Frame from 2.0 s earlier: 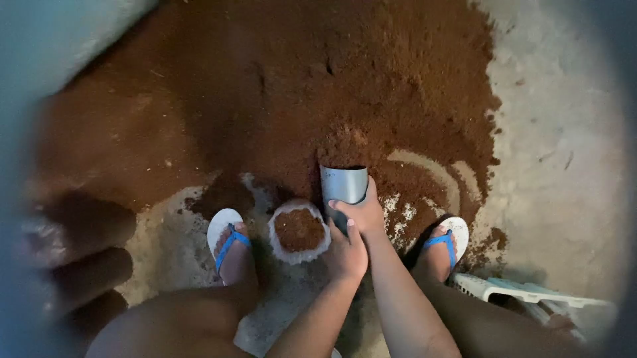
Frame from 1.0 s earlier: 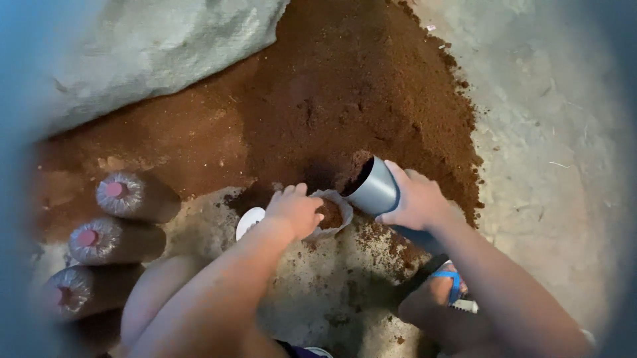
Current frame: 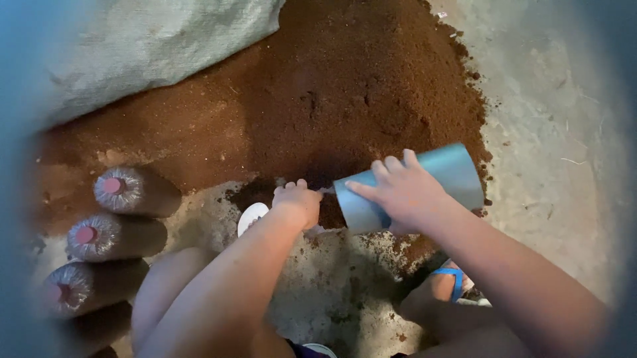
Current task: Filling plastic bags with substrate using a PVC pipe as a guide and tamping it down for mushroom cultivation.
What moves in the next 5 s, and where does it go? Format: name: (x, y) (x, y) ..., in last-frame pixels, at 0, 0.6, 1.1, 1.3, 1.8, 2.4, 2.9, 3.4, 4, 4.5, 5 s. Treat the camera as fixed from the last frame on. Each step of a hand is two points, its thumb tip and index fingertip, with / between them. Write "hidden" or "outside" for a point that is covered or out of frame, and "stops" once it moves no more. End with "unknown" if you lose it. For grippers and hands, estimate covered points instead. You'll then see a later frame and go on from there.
gray PVC pipe scoop: (410, 190) (401, 182) (445, 196) (433, 204) (375, 271) (378, 218) (382, 221) (406, 212) (422, 225) (406, 217) (408, 205)
uncapped clear plastic bag of substrate: (327, 212) (325, 214) (343, 215) (334, 209) (334, 209) (334, 209) (334, 209) (334, 209) (329, 212) (323, 216) (322, 216)
left hand: (307, 213)/(315, 199) (307, 210)/(308, 209) (342, 194)/(330, 202) (373, 218)/(368, 212) (356, 292)/(354, 261) (373, 254)/(355, 229) (377, 259)/(362, 230) (317, 249)/(318, 225) (312, 223)/(311, 202) (304, 226)/(311, 204) (302, 219)/(307, 208)
right hand: (397, 227)/(354, 184) (384, 204)/(348, 191) (408, 224)/(401, 154) (409, 190)/(437, 156) (358, 268)/(379, 251) (358, 225)/(380, 208) (364, 225)/(388, 199) (384, 222)/(402, 163) (393, 249)/(372, 191) (386, 248)/(351, 190) (388, 228)/(347, 193)

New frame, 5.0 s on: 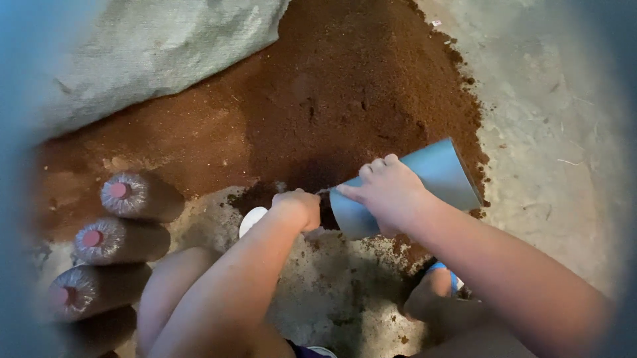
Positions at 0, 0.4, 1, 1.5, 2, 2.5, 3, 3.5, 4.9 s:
gray PVC pipe scoop: (406, 191) (422, 188) (400, 221) (403, 225) (397, 219) stops
uncapped clear plastic bag of substrate: (325, 214) (329, 213) (326, 207) (326, 207) (329, 211) (329, 220) (347, 212) (337, 223) (333, 222)
left hand: (306, 216)/(312, 206) (315, 209)/(306, 216) (378, 236)/(364, 220) (384, 249)/(371, 222) (309, 214)/(302, 222) (308, 212)/(303, 223) (323, 213)/(326, 222) (331, 210)/(305, 196) (336, 214)/(316, 206)
right hand: (390, 221)/(350, 188) (399, 222)/(360, 173) (403, 222)/(407, 209) (395, 211)/(404, 211) (347, 221)/(348, 224) (354, 218)/(349, 229) (377, 215)/(372, 225) (356, 221)/(359, 237) (341, 236)/(347, 245)

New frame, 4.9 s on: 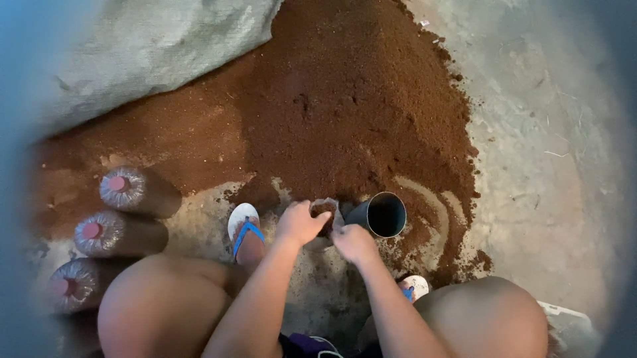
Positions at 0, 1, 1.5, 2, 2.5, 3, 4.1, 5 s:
uncapped clear plastic bag of substrate: (324, 220) (340, 219) (331, 227) (331, 226) (330, 233) (325, 231) stops
left hand: (326, 212)/(307, 204) (320, 214)/(311, 226) (311, 223)/(306, 235) (322, 255)/(327, 230) (341, 242)/(328, 252) (316, 247)/(321, 214) (309, 212)/(309, 215) (308, 218)/(308, 225)
right hand: (333, 232)/(339, 241) (365, 223)/(365, 230) (353, 231)/(358, 241) (330, 256)/(350, 215) (322, 257)/(341, 218) (319, 246)/(331, 221) (334, 225)/(333, 210) (336, 227)/(334, 210)

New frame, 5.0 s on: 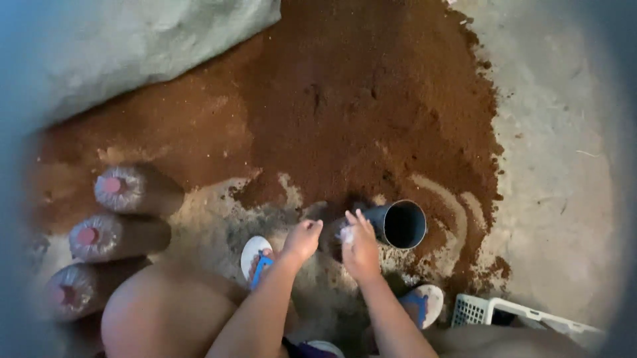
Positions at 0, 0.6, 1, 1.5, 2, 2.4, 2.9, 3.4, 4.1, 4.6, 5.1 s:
uncapped clear plastic bag of substrate: (339, 236) (340, 232) (336, 236) (344, 235) (342, 238) (346, 243) (343, 233) (336, 232) (332, 233) (359, 231) (337, 230)
left hand: (317, 219)/(316, 225) (309, 215)/(312, 221) (323, 220)/(322, 235) (326, 223)/(323, 219) (314, 244)/(317, 236) (342, 271)/(346, 234) (348, 250)/(345, 253) (351, 253)/(351, 248) (354, 248)/(353, 253) (299, 202)/(300, 201) (309, 207)/(309, 211)
right hand: (349, 235)/(347, 216) (353, 221)/(347, 212) (342, 243)/(343, 229) (332, 268)/(371, 231) (334, 267)/(369, 231) (329, 262)/(361, 224) (329, 255)/(353, 222) (351, 242)/(351, 214) (338, 248)/(337, 223) (393, 212)/(393, 192) (341, 223)/(338, 216)

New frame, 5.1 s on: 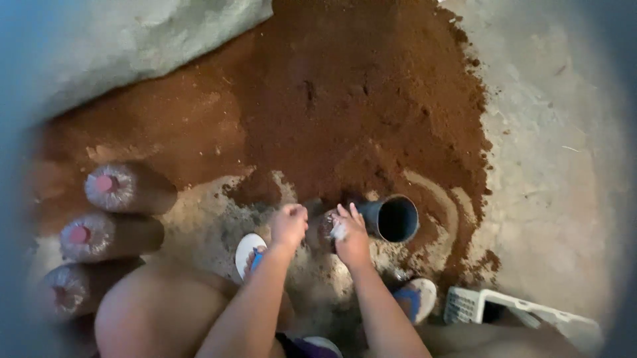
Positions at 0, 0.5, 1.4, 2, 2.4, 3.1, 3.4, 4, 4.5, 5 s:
left hand: (304, 209)/(305, 213) (301, 210)/(299, 212) (304, 207)/(305, 213) (308, 207)/(308, 216) (314, 212)/(316, 222) (327, 228)/(320, 217) (328, 262)/(319, 250) (327, 256)/(323, 244) (326, 252)/(330, 229) (336, 258)/(323, 235)
right hand: (335, 223)/(332, 217) (358, 204)/(347, 205) (350, 210)/(337, 202) (337, 229)/(331, 219) (324, 240)/(349, 209) (315, 263)/(352, 224) (318, 258)/(353, 224) (317, 259)/(349, 215) (319, 257)/(346, 210) (318, 263)/(347, 211)

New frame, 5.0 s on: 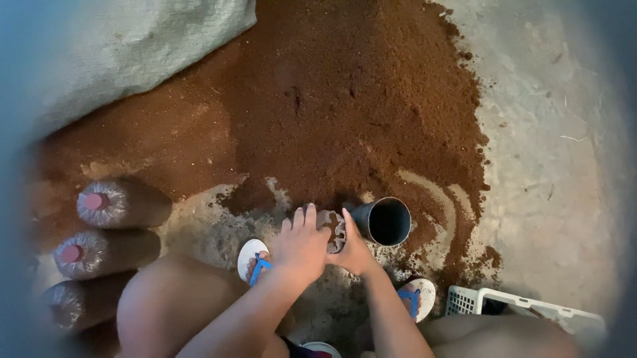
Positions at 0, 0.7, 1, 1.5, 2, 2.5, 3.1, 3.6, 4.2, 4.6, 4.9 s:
uncapped clear plastic bag of substrate: (331, 231) (323, 222) (320, 224) (331, 231) (342, 216) (325, 221) (326, 223) (329, 227) (335, 238) stops
left hand: (335, 259)/(321, 235) (335, 235)/(328, 231) (338, 241)/(329, 243) (338, 234)/(337, 234) (292, 205)/(291, 205) (304, 210)/(296, 206) (294, 196)/(298, 207) (318, 224)/(322, 239) (326, 236)/(329, 228) (330, 268)/(330, 245) (328, 252)/(327, 249)
right hand: (319, 262)/(346, 209) (320, 242)/(327, 210) (324, 240)/(324, 211) (335, 237)/(326, 221) (358, 203)/(356, 194) (336, 222)/(330, 212) (343, 221)/(341, 203) (323, 237)/(343, 208) (325, 267)/(351, 225) (325, 263)/(350, 218) (319, 265)/(341, 217)

